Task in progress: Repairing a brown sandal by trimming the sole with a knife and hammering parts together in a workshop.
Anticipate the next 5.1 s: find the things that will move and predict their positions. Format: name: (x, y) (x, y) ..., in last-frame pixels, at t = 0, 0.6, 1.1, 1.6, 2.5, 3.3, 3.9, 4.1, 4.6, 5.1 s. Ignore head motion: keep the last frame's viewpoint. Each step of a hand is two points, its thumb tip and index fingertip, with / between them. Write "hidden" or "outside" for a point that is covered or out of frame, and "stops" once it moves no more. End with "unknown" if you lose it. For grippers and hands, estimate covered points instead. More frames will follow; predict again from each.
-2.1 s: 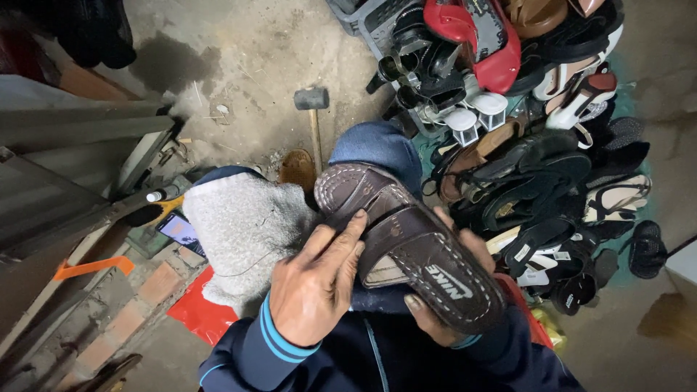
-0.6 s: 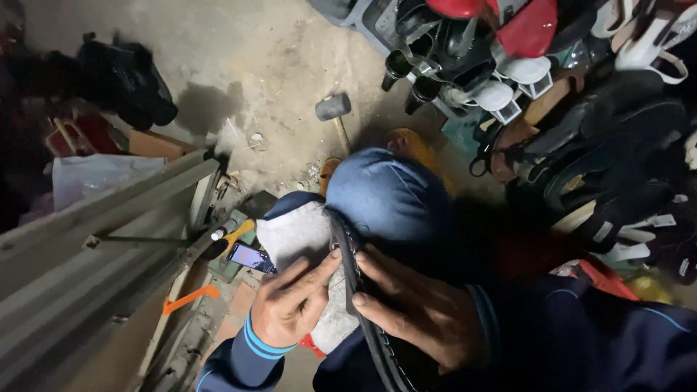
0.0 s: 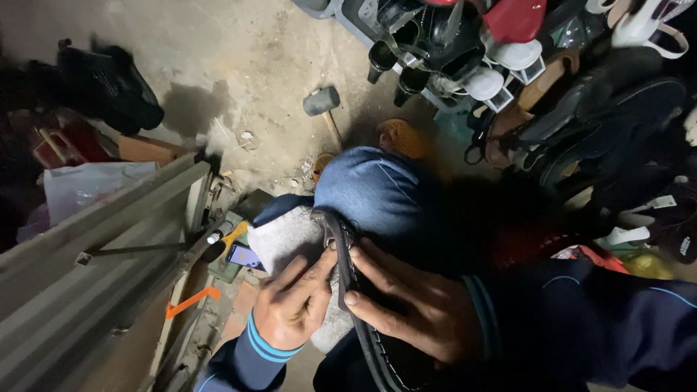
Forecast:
brown Nike sandal: (359, 305) (360, 306) (358, 303) (354, 302) (347, 315) (362, 325) (368, 319) (368, 316) (373, 316) (373, 331)
left hand: (322, 276)/(333, 247) (324, 274)/(333, 247) (322, 272)/(333, 242) (323, 270)/(335, 242) (316, 288)/(319, 267) (330, 290)/(324, 291) (341, 289)/(337, 295) (344, 285)/(337, 292) (354, 288)/(337, 284) (356, 293)/(337, 288)
right hand: (406, 376)/(346, 300) (408, 380)/(349, 299) (384, 326)/(350, 297) (387, 326)/(348, 298) (412, 286)/(388, 260) (385, 306)/(364, 276) (374, 289)/(368, 273) (398, 301)/(389, 299) (375, 275)/(358, 269) (378, 279)/(319, 281)

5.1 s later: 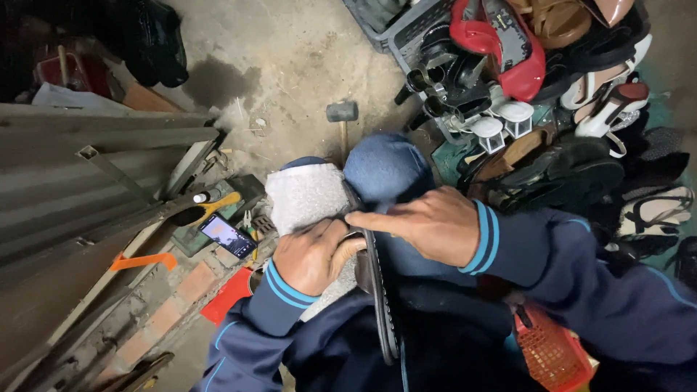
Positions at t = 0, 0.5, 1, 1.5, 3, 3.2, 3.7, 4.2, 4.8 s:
brown Nike sandal: (376, 274) (375, 278) (374, 272) (373, 272) (369, 275) (369, 274) (364, 270) (364, 283) (366, 283)
wooden-handled stitching awl: (348, 236) (338, 242) (338, 242) (339, 242) (318, 260) (313, 255) (272, 299) (280, 299) (283, 295)
dark stitching thread: hidden hidden hidden hidden hidden hidden (319, 247) (305, 255) (309, 255)
left hand: (366, 242)/(345, 239) (358, 245)/(332, 249) (361, 244)/(342, 243) (361, 244)/(332, 258) (325, 270)/(324, 257) (323, 270)/(311, 252) (267, 297)/(268, 337) (274, 296)/(277, 337) (275, 288)/(288, 327)
right hand: (396, 224)/(349, 209) (377, 248)/(342, 223) (379, 253)/(352, 225) (378, 255)/(344, 228) (376, 264)/(351, 220) (376, 264)/(351, 220) (373, 245)/(339, 220) (334, 246)/(333, 235) (343, 240)/(344, 231)

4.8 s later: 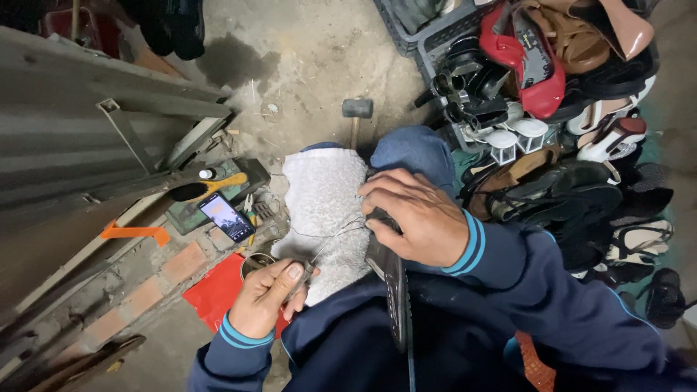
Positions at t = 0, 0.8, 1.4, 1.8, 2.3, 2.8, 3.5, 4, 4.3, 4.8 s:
brown Nike sandal: (388, 267) (393, 266) (396, 264) (399, 260) (398, 259) (400, 254) (390, 252) (390, 252) (392, 254) (410, 240)
wooden-handled stitching awl: (302, 271) (304, 267) (334, 255) (339, 231) (332, 222) (349, 230) (291, 252) (333, 243) (306, 250) (351, 223)
dark stitching thread: (331, 234) (336, 232) hidden hidden hidden hidden (349, 230) (364, 225) (357, 226) hidden
left hand: (296, 263)/(303, 305) (299, 260)/(307, 299) (328, 246)/(357, 246) (370, 232)/(355, 204) (364, 222)/(373, 220) (377, 234)/(380, 249) (324, 242)/(314, 253) (352, 240)/(351, 222) (337, 242)/(336, 224) (366, 223)/(356, 217)
right hand: (368, 223)/(370, 213) (369, 220)/(376, 217) (369, 213)/(376, 213) (373, 210)/(378, 211) (384, 221)/(378, 202) (398, 228)/(407, 183) (423, 236)/(409, 220) (482, 317)/(459, 338) (393, 367)/(396, 266) (434, 318)/(435, 247)

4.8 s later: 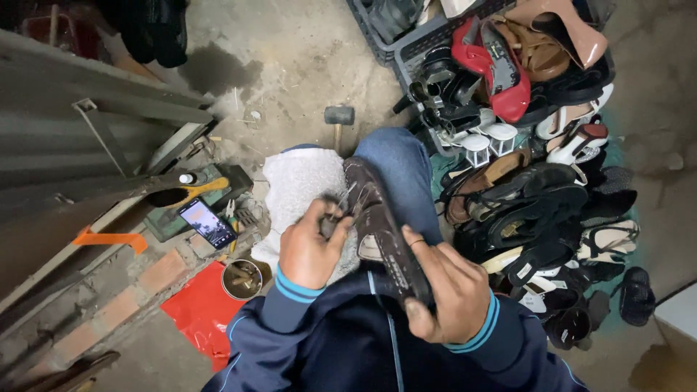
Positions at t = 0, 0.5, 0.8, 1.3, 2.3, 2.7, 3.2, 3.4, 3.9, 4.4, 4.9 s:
brown Nike sandal: (387, 234) (393, 234) (386, 234) (383, 234) (357, 243) (357, 243) (357, 243) (357, 243) (397, 231) (401, 234) (417, 223)
wooden-handled stitching awl: (331, 221) (346, 212) (335, 202) (323, 206) (72, 341) (137, 286) (304, 223) (323, 232) (363, 230) (364, 227) (356, 212)
left hand: (345, 221)/(336, 215) (353, 212)/(344, 193) (342, 203)/(334, 182) (337, 200)/(331, 179) (76, 321)/(66, 317) (149, 276)/(151, 269) (321, 217)/(319, 197) (343, 227)/(347, 218) (377, 220)/(380, 206) (381, 218)/(384, 206) (365, 227)/(361, 201)
right hand: (408, 304)/(409, 238) (439, 278)/(429, 228) (433, 280)/(424, 232) (416, 282)/(416, 232) (447, 236)/(431, 213) (560, 188)/(557, 186) (371, 207)/(371, 189) (398, 242)/(408, 264) (448, 315)/(439, 245) (435, 322)/(442, 276) (444, 253)/(444, 241)

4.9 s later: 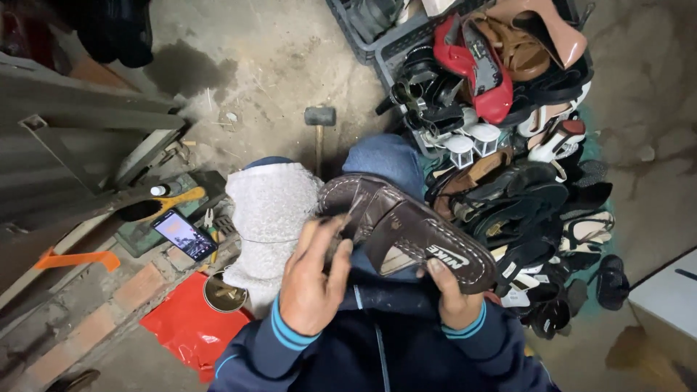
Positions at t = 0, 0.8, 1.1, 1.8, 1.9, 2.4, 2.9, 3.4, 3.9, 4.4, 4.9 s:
brown Nike sandal: (405, 231) (404, 234) (402, 237) (373, 256) (368, 260) (374, 244) (373, 246) (375, 245) (335, 274) (331, 270) (350, 265)
wooden-handled stitching awl: (343, 230) (371, 206) (373, 204) (353, 205) (351, 204) hidden hidden hidden hidden (319, 216) (334, 214)
left hand: (353, 246)/(348, 217) (368, 237)/(371, 207) (367, 236)/(373, 206) (333, 233)/(348, 205) (331, 232)/(347, 205) (342, 218)/(358, 197) (345, 219)/(360, 197) (351, 218)/(362, 194) (327, 223)/(337, 204) (321, 220)/(322, 216) (333, 217)/(329, 222)
right hand: (434, 263)/(433, 250) (437, 261)/(438, 249) (434, 264)/(437, 250) (380, 284)/(386, 236) (377, 291)/(375, 235) (421, 280)/(383, 223) (418, 275)/(389, 221) (410, 262)/(389, 218) (424, 249)/(420, 217) (375, 219)/(378, 212) (375, 213)/(362, 198)

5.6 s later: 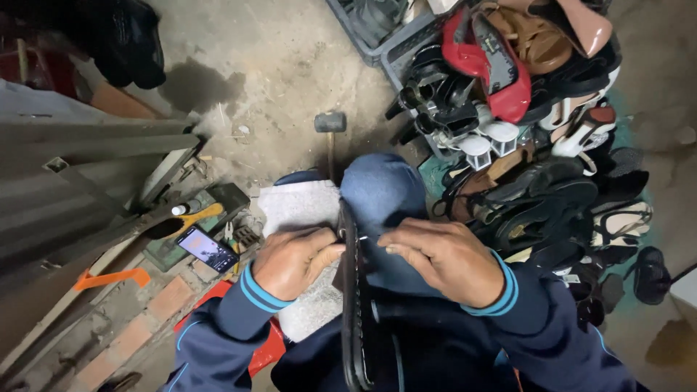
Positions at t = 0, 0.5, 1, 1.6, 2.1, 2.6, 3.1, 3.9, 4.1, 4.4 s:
brown Nike sandal: (353, 292) (342, 297) (369, 291) (359, 293) (375, 296) (366, 303) (366, 304) (376, 307) stops
wooden-handled stitching awl: (340, 242) (341, 255) (342, 270) (336, 266) (361, 263) (351, 267) (346, 274) (344, 274) (338, 278) (337, 280)
left hand: (347, 246)/(327, 252) (334, 254)/(310, 267) (356, 282)/(354, 265) (338, 282)/(344, 265) (354, 274)/(362, 261) (346, 276)/(348, 273) (355, 295)/(356, 270) (366, 296)/(351, 273) (368, 302)/(327, 283) (373, 300)/(321, 287)
right hand: (396, 237)/(376, 239) (373, 250)/(364, 249) (413, 263)/(358, 247) (394, 259)/(364, 238) (381, 308)/(382, 267) (432, 240)/(444, 216) (426, 293)/(416, 294) (414, 259)/(356, 253) (411, 262)/(352, 257) (391, 271)/(351, 259)

